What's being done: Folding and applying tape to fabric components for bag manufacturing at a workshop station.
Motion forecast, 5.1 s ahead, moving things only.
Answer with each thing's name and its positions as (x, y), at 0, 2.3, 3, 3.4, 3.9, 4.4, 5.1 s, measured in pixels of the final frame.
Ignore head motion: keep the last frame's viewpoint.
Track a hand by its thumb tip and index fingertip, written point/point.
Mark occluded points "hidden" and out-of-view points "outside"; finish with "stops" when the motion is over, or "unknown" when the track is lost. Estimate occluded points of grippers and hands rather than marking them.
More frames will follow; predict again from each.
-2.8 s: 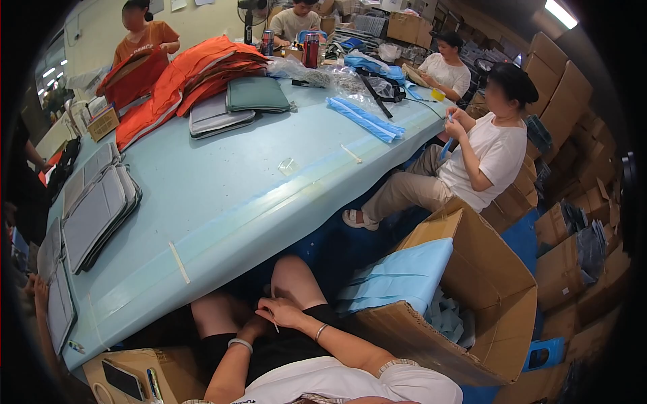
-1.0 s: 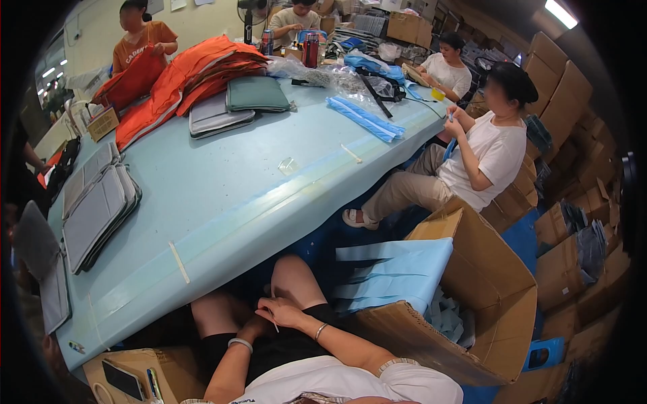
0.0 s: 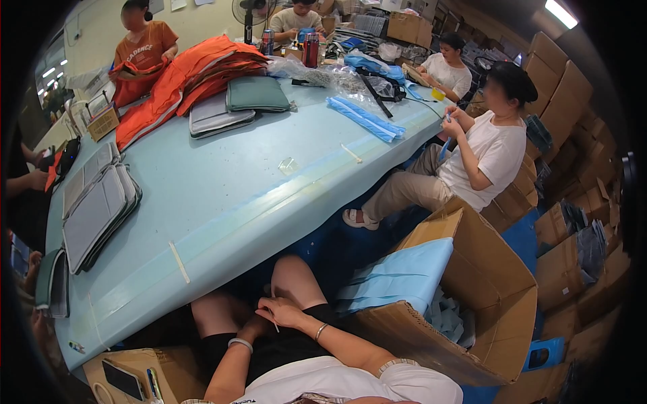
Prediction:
thin white stick: hidden hidden (276, 326) (274, 328) (288, 316) stops
left hand: (273, 329)/(276, 320) (276, 329)/(279, 319) (274, 330)/(277, 321) (271, 336)/(276, 323) (284, 313)/(283, 313) stops

